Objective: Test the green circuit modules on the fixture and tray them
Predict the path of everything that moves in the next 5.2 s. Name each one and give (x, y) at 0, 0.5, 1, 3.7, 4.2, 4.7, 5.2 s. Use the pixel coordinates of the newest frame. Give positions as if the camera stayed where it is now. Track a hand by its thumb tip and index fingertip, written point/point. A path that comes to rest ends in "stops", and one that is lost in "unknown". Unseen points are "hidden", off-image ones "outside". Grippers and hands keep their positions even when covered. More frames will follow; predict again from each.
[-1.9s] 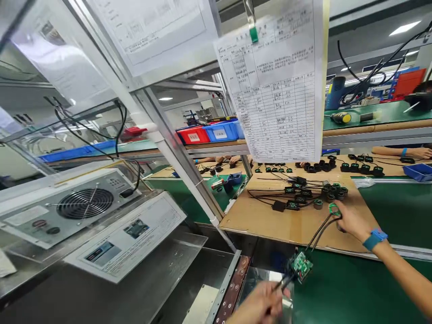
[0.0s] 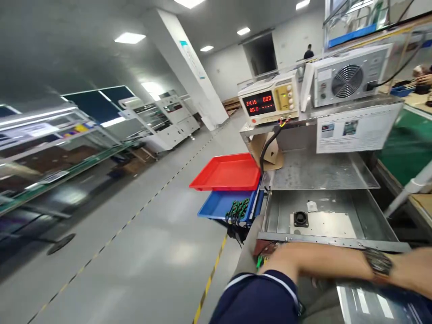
green circuit module with black cables: hidden (230, 225) (225, 232) hidden hidden outside outside

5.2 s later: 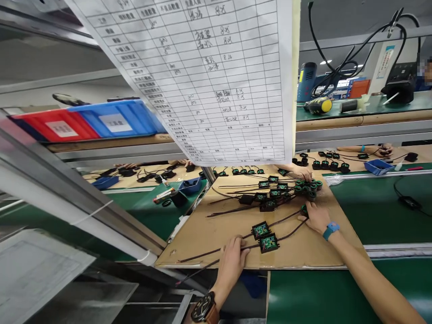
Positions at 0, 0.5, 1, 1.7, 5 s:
green circuit module with black cables: (261, 230) (255, 208) (255, 209) (255, 209) hidden
green circuit module with black cables: (269, 243) (260, 218) (263, 219) (263, 219) hidden
left hand: (245, 247)/(245, 244) (244, 210)/(242, 209) (240, 231)/(240, 226) (239, 233)/(240, 229) unknown
right hand: (301, 214)/(308, 205) (295, 199)/(301, 194) unknown

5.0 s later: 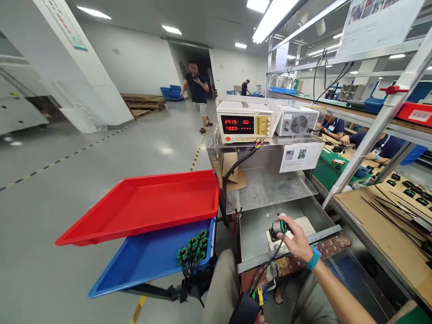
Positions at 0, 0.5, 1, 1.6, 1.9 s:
green circuit module with black cables: (247, 304) (231, 266) (269, 274) (286, 273) (294, 286)
right hand: (280, 233)/(279, 220) (276, 233)/(276, 223) (277, 233)/(279, 233) (284, 294)/(281, 313) (276, 310)/outside

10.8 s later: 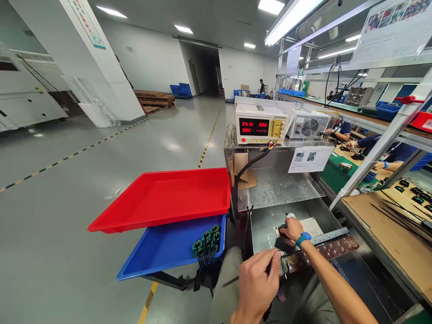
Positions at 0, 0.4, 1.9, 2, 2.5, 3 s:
green circuit module with black cables: (285, 246) (296, 264) (302, 292) (303, 294) stops
left hand: (277, 256)/(281, 259) (333, 308)/(319, 312) (267, 287)/(267, 289) (267, 287)/(267, 291) (264, 293)/(266, 295) (261, 299)/(269, 291)
right hand: (284, 231)/(287, 228) (282, 230)/(285, 229) (275, 302)/(272, 311) (274, 303)/(272, 313) (272, 297)/(273, 308) (270, 294)/(272, 303)

